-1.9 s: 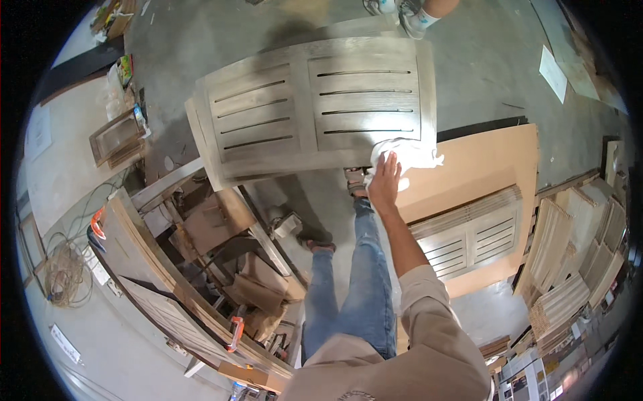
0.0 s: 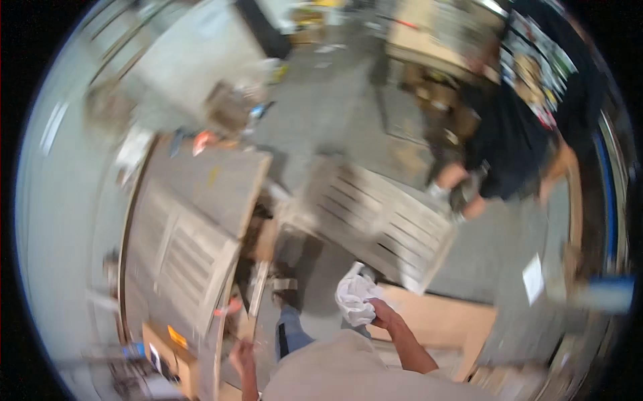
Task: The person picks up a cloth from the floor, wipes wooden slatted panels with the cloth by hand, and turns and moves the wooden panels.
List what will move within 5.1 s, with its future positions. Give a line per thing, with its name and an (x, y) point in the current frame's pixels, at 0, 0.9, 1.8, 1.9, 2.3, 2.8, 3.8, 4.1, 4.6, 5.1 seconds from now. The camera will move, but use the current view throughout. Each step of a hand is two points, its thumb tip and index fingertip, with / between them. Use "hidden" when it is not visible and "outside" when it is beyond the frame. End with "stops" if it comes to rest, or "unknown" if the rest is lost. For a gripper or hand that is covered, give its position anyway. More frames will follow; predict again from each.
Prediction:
white cloth: (357, 295) (207, 281) (167, 291) (162, 299) (172, 308) (165, 325) stops
slatted wooden panel: (186, 259) (186, 259) (186, 259) (186, 259) (186, 259) (190, 242) (189, 246) (186, 244) (192, 247) (186, 253)
left hand: (255, 342)/(251, 335) (199, 286)/(207, 270) (170, 299)/(169, 288) (171, 301)/(169, 292) (176, 310)/(168, 310) (187, 327)/(173, 322) (197, 318)/(208, 318) (197, 319)/(208, 319) (189, 310)/(199, 313) (183, 305)/(191, 303)
right hand: (364, 305)/(357, 303) (231, 302)/(226, 273) (183, 314)/(173, 297) (175, 304)/(170, 286) (205, 240)/(208, 238) (234, 228)/(233, 220) (238, 220)/(248, 222) (236, 223)/(247, 227) (228, 221)/(239, 216) (209, 234)/(226, 240)

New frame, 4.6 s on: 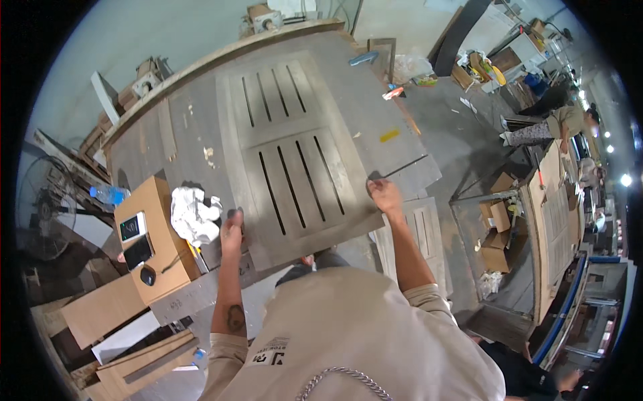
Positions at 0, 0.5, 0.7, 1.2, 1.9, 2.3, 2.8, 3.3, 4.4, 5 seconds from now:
slatted wooden panel: (288, 152) (272, 149) (291, 165) (400, 271) (314, 374) (317, 380) (328, 374) stops
slatted wooden panel: hidden hidden hidden hidden outside outside outside outside outside (390, 253)
left hand: (238, 214)/(238, 222) (219, 194)/(223, 196) (213, 187)/(219, 192) (331, 240)/(321, 236) (341, 362)/(335, 347) (338, 368)/(331, 357) (319, 344)/(316, 338) (281, 285)/(271, 279) (348, 262)/(342, 264) (379, 259)/(369, 266)
right hand: (368, 181)/(373, 183) (349, 177)/(349, 192) (357, 204)/(354, 215) (362, 355)/(354, 352) (269, 385)/(263, 378) (273, 387)/(267, 382) (269, 358)/(265, 355) (300, 344)/(297, 342) (391, 301)/(389, 302) (428, 260)/(437, 259)

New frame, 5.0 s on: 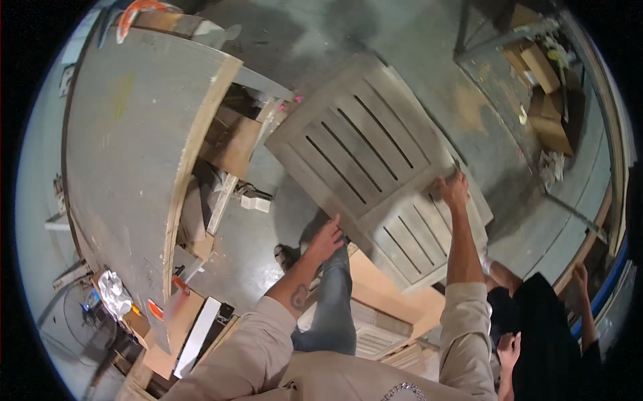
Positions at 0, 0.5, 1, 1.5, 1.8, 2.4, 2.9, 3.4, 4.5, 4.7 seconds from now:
white cloth: (114, 295) (114, 295) (114, 295) (114, 295) (114, 295) (120, 299) (90, 303) (92, 203) (116, 154) (116, 154)
slatted wooden panel: (374, 180) (411, 204) (516, 158) (42, 266) (61, 256) (92, 212) (100, 211) stops
left hand: (335, 215)/(339, 218) (395, 304)/(384, 298) outside/(388, 382) (67, 252)/(74, 232) (90, 225)/(98, 217) (121, 265)/(107, 261) (99, 304)/(96, 299) (126, 281)/(121, 271) (134, 272)/(124, 267) (135, 276)/(125, 272)
right hand: (439, 178)/(459, 170) (452, 217)/(456, 215) (539, 240)/(537, 224) (128, 29)/(186, 41) (72, 116)/(94, 89) (97, 151)/(115, 140) (99, 185)/(104, 167) (108, 199)/(104, 166) (127, 200)/(112, 179) (131, 207)/(118, 184)

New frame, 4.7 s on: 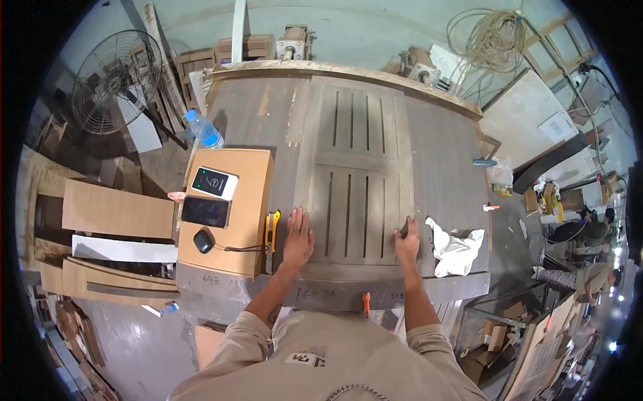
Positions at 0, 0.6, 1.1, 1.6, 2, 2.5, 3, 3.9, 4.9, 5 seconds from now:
left hand: (310, 232)/(306, 215) (312, 221)/(289, 211) (317, 163)/(296, 147) (304, 135)/(290, 128) (305, 129)/(286, 117) (314, 129)/(291, 121) (306, 132)/(287, 123) (310, 128)/(289, 119) (316, 129)/(293, 118) (310, 129)/(290, 119)
right hand: (395, 232)/(410, 217) (399, 216)/(418, 209) (399, 176)/(415, 169) (388, 169)/(403, 158) (388, 172)/(402, 160) (393, 174)/(404, 161) stops

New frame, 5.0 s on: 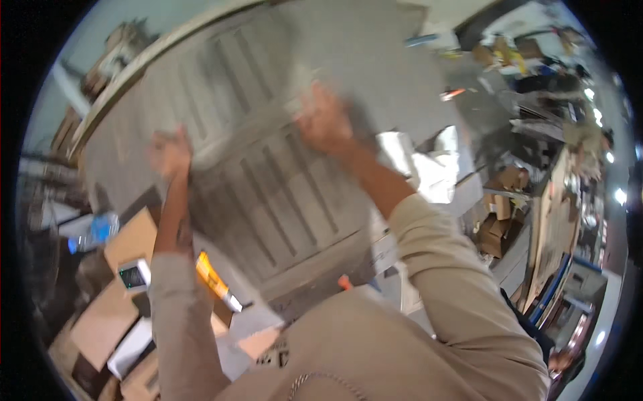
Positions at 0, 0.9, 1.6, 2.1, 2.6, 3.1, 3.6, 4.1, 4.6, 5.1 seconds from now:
slatted wooden panel: (251, 145) (256, 158) (256, 192) (331, 292) (345, 267) (342, 235) (358, 230) (362, 231) (358, 217) (361, 203)
left hand: (180, 130)/(156, 134) (214, 261)/(220, 254) (268, 352)/(245, 344) (263, 270)/(281, 275) (300, 224)/(306, 220) (312, 222)/(316, 217) (315, 227)/(314, 218) (311, 227)/(311, 220) (312, 233)/(313, 224) (317, 284)/(316, 265)
right hand: (301, 118)/(303, 93) (345, 205)/(362, 182) (320, 267)/(330, 246) (385, 371)/(392, 313) (426, 347)/(417, 309) (407, 371)/(462, 327) (432, 369)/(469, 332) (463, 363)/(470, 329) (489, 346)/(478, 340) (497, 333)/(497, 311)

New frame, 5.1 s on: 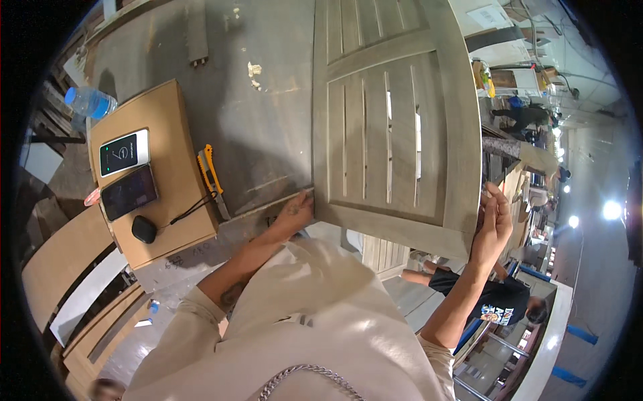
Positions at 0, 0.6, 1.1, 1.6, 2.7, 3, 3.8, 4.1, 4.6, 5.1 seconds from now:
slatted wooden panel: (387, 105) (386, 90) (386, 80) (395, 71) (424, 129) (409, 119) (411, 101) (413, 102) (411, 107) (403, 118)
left hand: (312, 203)/(308, 191) (329, 216)/(317, 194) (326, 201)/(324, 188) (308, 148)/(310, 153) (335, 155)/(325, 166) (336, 92)/(330, 99) outside outside (343, 76)/(342, 81) (345, 136)/(350, 150)
right hand: (498, 196)/(492, 186) (469, 194)/(477, 175) (467, 194)/(477, 173) (465, 195)/(476, 175) (495, 248)/(503, 223) (475, 257)/(488, 235) (473, 251)/(481, 232) (473, 250)/(480, 236) (475, 245)/(481, 233) (474, 244)/(484, 230)

